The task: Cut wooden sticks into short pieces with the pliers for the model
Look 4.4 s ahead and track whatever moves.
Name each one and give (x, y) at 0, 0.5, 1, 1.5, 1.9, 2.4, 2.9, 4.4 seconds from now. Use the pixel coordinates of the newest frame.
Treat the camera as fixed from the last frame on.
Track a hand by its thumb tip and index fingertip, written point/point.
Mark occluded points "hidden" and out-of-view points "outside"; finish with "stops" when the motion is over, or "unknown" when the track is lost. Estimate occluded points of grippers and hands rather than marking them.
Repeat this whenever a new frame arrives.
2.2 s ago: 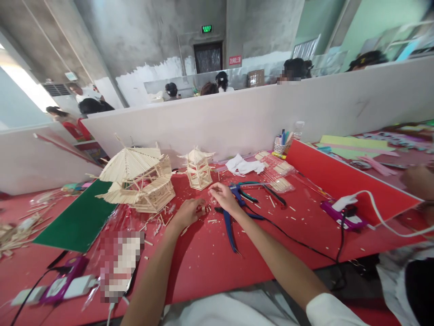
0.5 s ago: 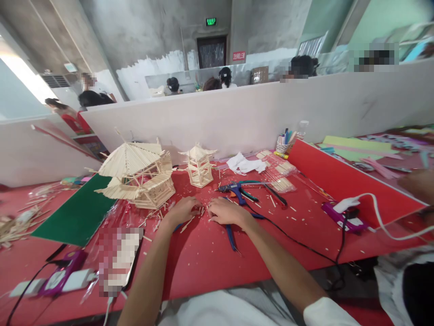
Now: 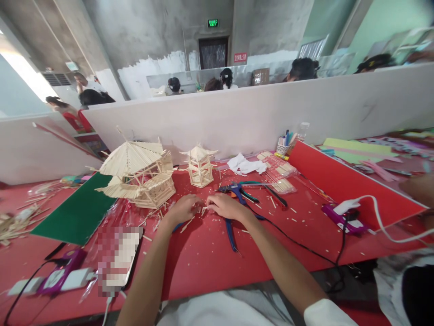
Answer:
short wooden stick: (206, 207) (203, 196) stops
left hand: (198, 208)/(205, 206) (201, 198)/(203, 198) (189, 192)/(192, 194) (196, 196)/(196, 193) (198, 196)/(202, 194) (195, 197)/(199, 197) (198, 198)/(200, 198) (201, 196)/(200, 202)
right hand: (208, 206)/(208, 209) (206, 199)/(204, 199) (204, 199)/(203, 199) (206, 195)/(204, 196) (206, 197)/(203, 197) (209, 198)/(203, 196) (208, 198)/(204, 198) (206, 194)/(204, 194)

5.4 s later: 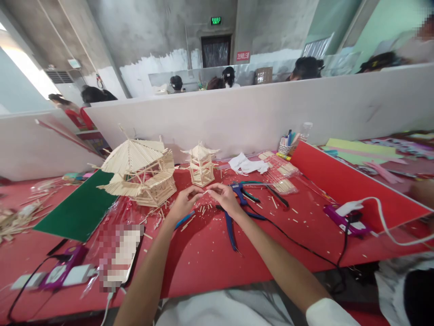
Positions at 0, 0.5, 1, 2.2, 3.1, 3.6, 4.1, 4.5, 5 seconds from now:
left hand: (202, 194)/(203, 195) (195, 192)/(196, 196) (176, 197)/(177, 197) (180, 203)/(186, 198) (190, 205)/(198, 195) (176, 202)/(178, 202) (200, 210)/(203, 209) (197, 204)/(203, 202) (206, 198)/(204, 198)

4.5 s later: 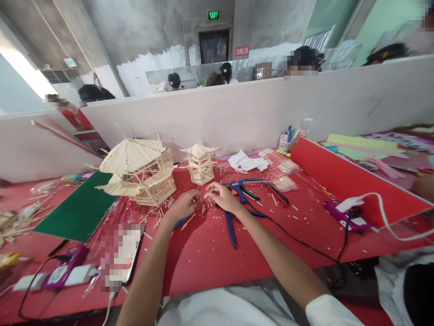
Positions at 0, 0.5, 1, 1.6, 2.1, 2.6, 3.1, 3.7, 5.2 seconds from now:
left hand: (197, 202)/(202, 200) (205, 196)/(204, 197) (207, 196)/(206, 195) (205, 196)/(208, 192) (202, 194)/(207, 192) (203, 194)/(206, 192) (208, 194)/(205, 192) (206, 198)/(207, 198) (204, 194)/(201, 197)
right hand: (208, 193)/(207, 192) (206, 193)/(208, 190) (207, 193)/(208, 191) (209, 188)/(210, 187) (208, 189)/(208, 187) (208, 190)/(208, 188) (208, 190)/(207, 190) (206, 194)/(204, 196) (224, 223)/(236, 205)

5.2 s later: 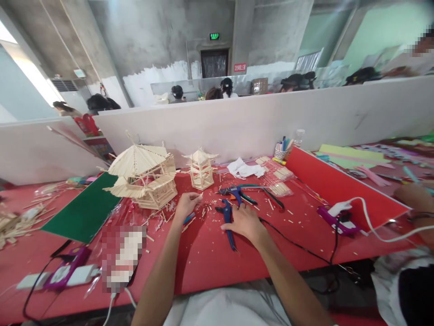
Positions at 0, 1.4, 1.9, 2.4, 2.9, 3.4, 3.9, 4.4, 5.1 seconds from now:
blue-handled cutting pliers: (228, 217) (210, 205) (209, 206) (208, 207) (205, 207) (204, 206) (210, 197) (221, 203) (225, 216)
short wooden stick: (201, 196) (193, 199) (192, 200) (191, 201) (190, 200) (189, 199) (191, 196) (192, 199) (194, 198)
left hand: (204, 197)/(202, 201) (198, 201)/(196, 204) (197, 201)/(196, 205) (197, 202)/(196, 206) (194, 203)/(193, 206) (194, 201)/(193, 206) (194, 197)/(192, 201) (192, 200)/(193, 202) (194, 202)/(194, 202)
right hand: (223, 225)/(235, 209) (210, 206)/(210, 212) (209, 207)/(208, 211) (208, 209)/(212, 216) (207, 206)/(207, 213) (205, 205)/(211, 215) (210, 198)/(216, 205) (219, 208)/(225, 204) (221, 218)/(228, 205)

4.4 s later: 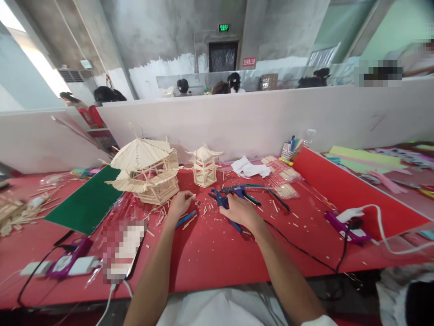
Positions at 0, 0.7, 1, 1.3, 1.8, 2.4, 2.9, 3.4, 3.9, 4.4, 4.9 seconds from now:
blue-handled cutting pliers: (224, 203) (228, 216) (231, 221) stops
short wooden stick: (194, 196) (196, 195) (202, 195) (204, 193) (210, 192) stops
left hand: (194, 198)/(195, 200) (197, 199)/(196, 200) (204, 197)/(203, 199) (206, 197)/(203, 193) (194, 202)/(200, 196) (195, 205)/(201, 203) (196, 201)/(202, 201) (197, 203)/(200, 202) (196, 204)/(201, 203) (182, 197)/(188, 193) unknown
right hand: (221, 207)/(227, 203) (223, 217)/(230, 204) (210, 207)/(207, 195) (204, 200)/(202, 195) (209, 196)/(208, 189) stops

